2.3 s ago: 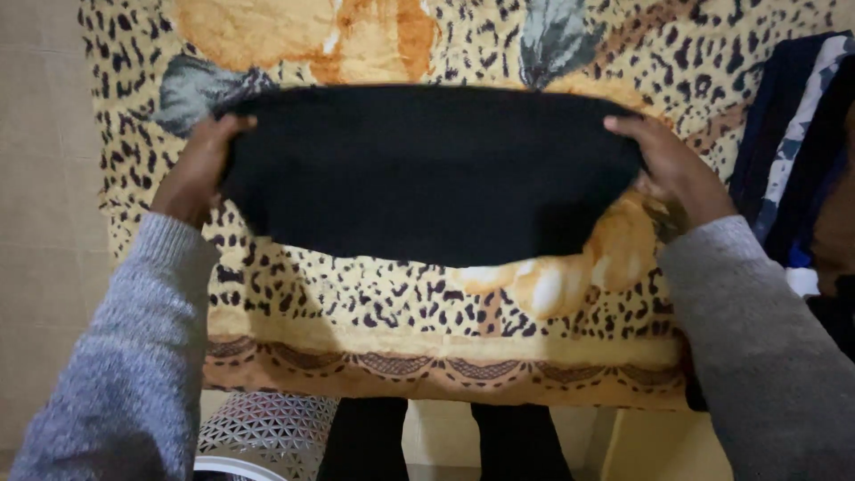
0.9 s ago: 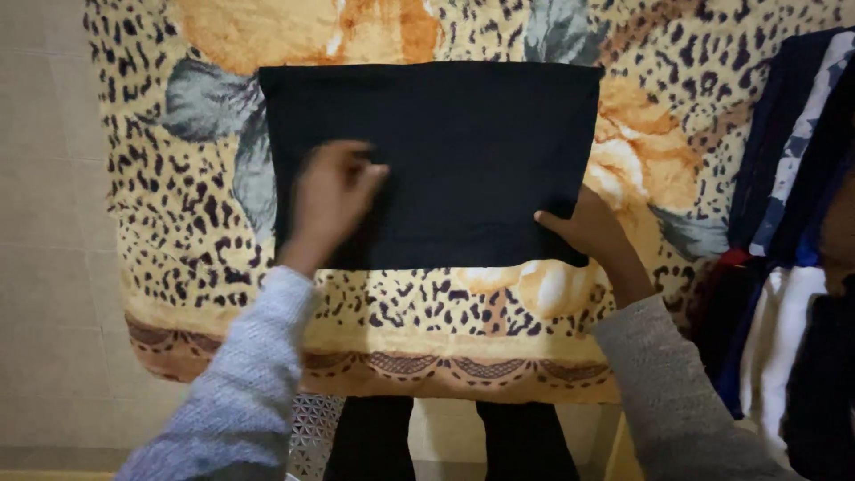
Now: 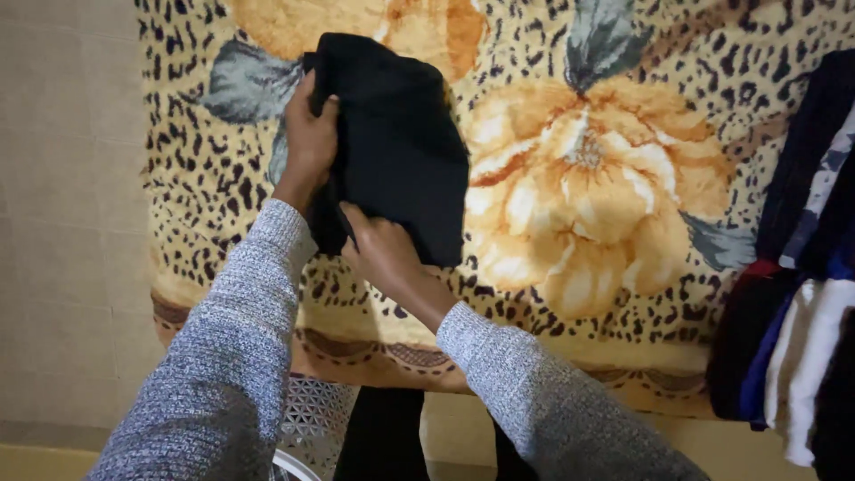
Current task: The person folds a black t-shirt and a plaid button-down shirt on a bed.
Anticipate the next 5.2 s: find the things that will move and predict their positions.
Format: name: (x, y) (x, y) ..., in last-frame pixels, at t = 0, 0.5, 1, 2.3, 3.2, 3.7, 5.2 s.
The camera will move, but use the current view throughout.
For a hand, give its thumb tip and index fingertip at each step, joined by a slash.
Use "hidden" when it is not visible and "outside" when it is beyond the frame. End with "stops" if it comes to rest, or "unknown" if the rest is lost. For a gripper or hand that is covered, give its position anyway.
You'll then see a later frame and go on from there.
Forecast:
black t-shirt: (390, 150) (389, 157) (385, 161) (395, 158) (403, 178) (419, 247) (491, 198)
left hand: (336, 98)/(329, 64) (348, 104)/(342, 94) (327, 100)/(331, 99) (419, 168)/(398, 120) (361, 194)/(360, 189) (370, 211)/(359, 187) (472, 192)/(467, 186)
right hand: (347, 242)/(345, 203) (442, 48)/(426, 56) (431, 79)/(457, 73) (446, 105)/(457, 117) (457, 180)/(446, 179) (493, 198)/(472, 193) (506, 199)/(508, 171)

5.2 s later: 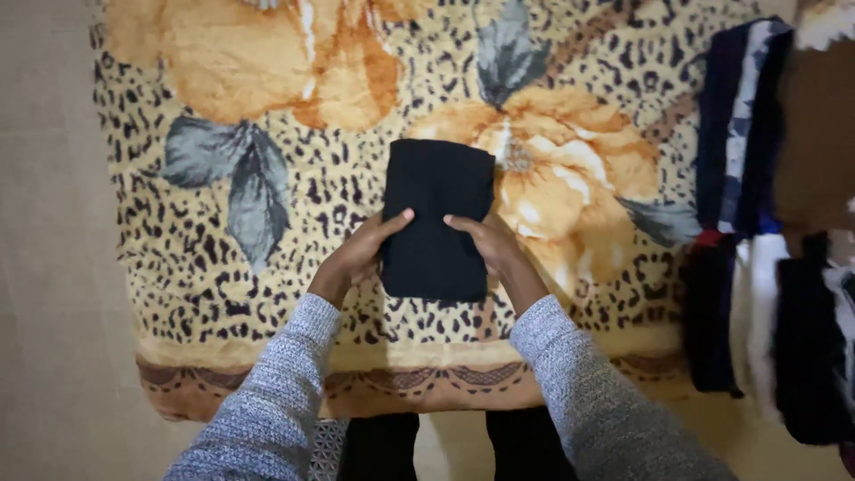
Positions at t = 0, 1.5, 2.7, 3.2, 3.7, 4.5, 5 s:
black t-shirt: (437, 220) outside outside outside outside outside outside
left hand: (414, 218)/(415, 213) outside/(851, 345) (830, 327)/outside (832, 330)/outside (836, 344)/outside (540, 318)/(528, 273) (291, 380)/(238, 359)
right hand: (447, 219)/(450, 193) outside (826, 320)/outside (830, 323)/outside (832, 335)/outside (626, 330)/(672, 272) (371, 362)/(353, 307)

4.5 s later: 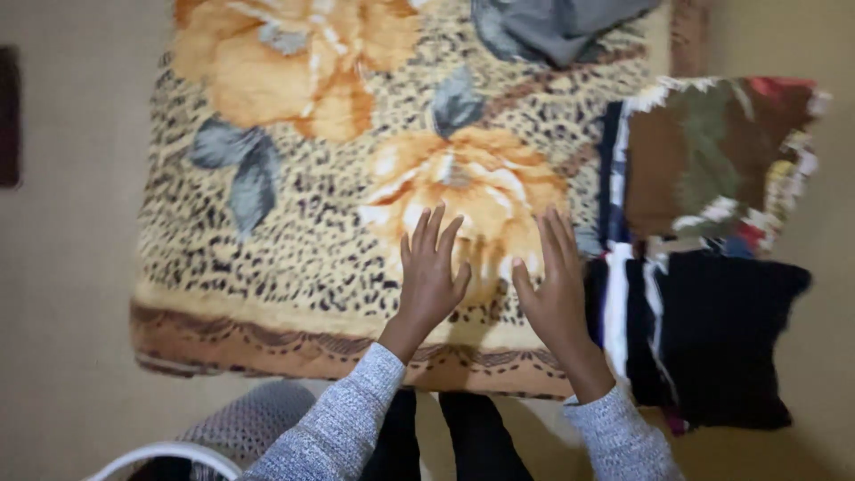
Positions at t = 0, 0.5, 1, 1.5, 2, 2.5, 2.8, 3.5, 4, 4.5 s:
plaid button-down shirt: hidden outside outside outside (224, 445) (203, 450) (185, 422) (211, 415) (297, 317) (383, 295)
left hand: (466, 262)/(456, 220) (269, 287)/(234, 257) (82, 391)/(36, 377) (67, 462)/(33, 462) (165, 444)/(130, 448) (101, 442)/(123, 447) (59, 432)/(61, 437) outside/(2, 397) (163, 384)/(184, 366) (255, 231)/(287, 238)
right hand: (519, 261)/(544, 212) (333, 268)/(328, 219) (128, 355)/(101, 315) (60, 439)/(25, 419) (94, 418)/(82, 408) (124, 424)/(125, 416) (137, 437)/(133, 425) (171, 360)/(172, 352) (271, 236)/(245, 233) (317, 365)/(332, 322)

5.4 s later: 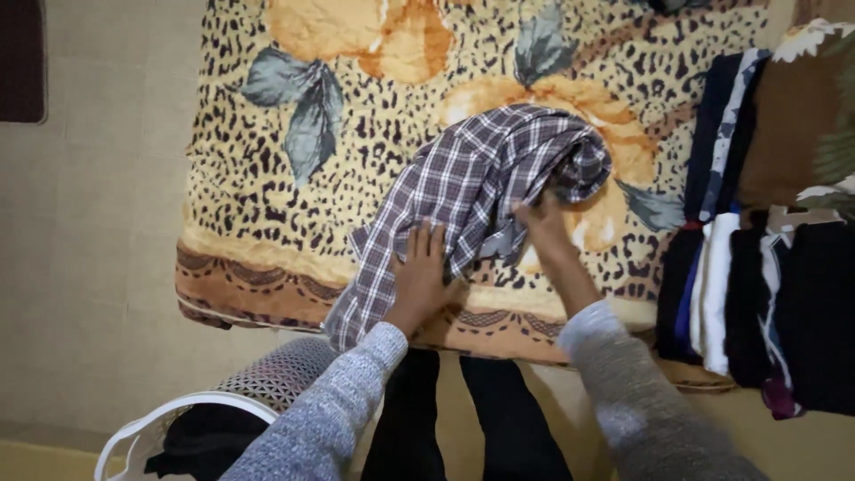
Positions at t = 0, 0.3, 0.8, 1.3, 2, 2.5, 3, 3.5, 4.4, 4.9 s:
plaid button-down shirt: (468, 194) (473, 196) (467, 185) (428, 177) (423, 194) (469, 180) (535, 163) (482, 151) (477, 156) (448, 176)
left hand: (465, 282)/(441, 226) (414, 231)/(416, 219) (292, 165)/(293, 153) (461, 164)/(462, 163) (422, 215)/(422, 220) (414, 173)/(398, 167) (449, 183)/(447, 168) (399, 169)/(417, 176) (409, 157)/(395, 152) (312, 160)/(314, 162)
right hand: (515, 205)/(528, 183) (521, 228)/(513, 220) (649, 163)/(628, 154) (516, 236)/(504, 236) (507, 213)/(551, 178) (613, 152)/(586, 134) (558, 91)/(554, 61) (478, 38)/(516, 5) (412, 250)/(402, 220) (469, 220)/(495, 175)

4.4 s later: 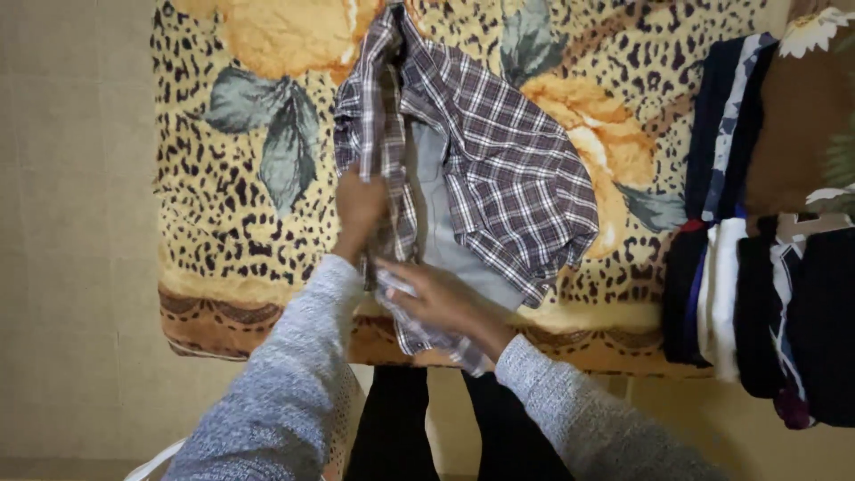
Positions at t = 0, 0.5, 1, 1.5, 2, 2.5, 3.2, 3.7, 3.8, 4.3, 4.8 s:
plaid button-down shirt: (454, 180) (426, 198) (431, 209) (419, 212) (430, 183) (426, 150) (434, 154) (438, 150) (442, 151) (465, 162) (444, 154)
left hand: (382, 178)/(366, 171) (275, 187)/(278, 187) (353, 142)/(343, 134) (364, 155)/(367, 148) (245, 101)/(248, 103) (353, 109)/(316, 68) (348, 177)/(333, 170) (421, 208)/(418, 187) (474, 248)/(468, 212) (518, 298)/(539, 271) (479, 289)/(483, 274)
right hand: (389, 298)/(377, 260) (453, 242)/(477, 191) (480, 208)/(484, 212) (560, 182)/(543, 171) (630, 60)/(611, 60) (525, 55)/(535, 35) (460, 221)/(472, 223) (544, 222)/(532, 223) (565, 224)/(556, 228) (658, 205)/(630, 199) (472, 288)/(486, 243)

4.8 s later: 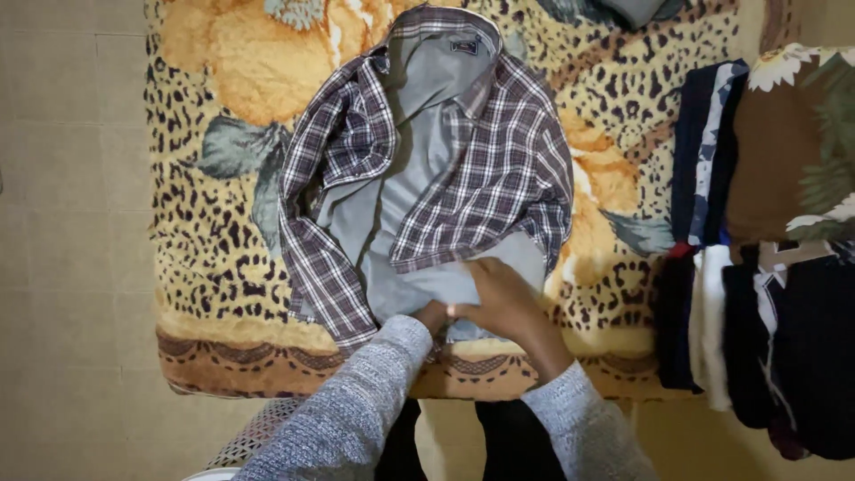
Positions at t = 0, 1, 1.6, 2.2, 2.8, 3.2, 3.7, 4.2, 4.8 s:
plaid button-down shirt: (427, 180) (418, 190) (408, 200) (404, 208) (406, 202) (412, 206) (404, 211) (410, 216) (403, 215)
left hand: (471, 310)/(475, 295) (460, 300)/(459, 287) (443, 297)/(440, 288) (362, 278)/(327, 273) (322, 253)/(303, 241) (305, 246)/(300, 245) (376, 265)/(372, 264) (313, 240)/(302, 243) (296, 260)/(294, 273)
right hand: (454, 309)/(468, 265) (477, 303)/(493, 269) (453, 361)/(443, 354) (415, 337)/(419, 332) (356, 326)/(340, 271) (364, 306)/(357, 282) (335, 376)/(348, 384) (544, 255)/(561, 264) (518, 272)/(550, 244)

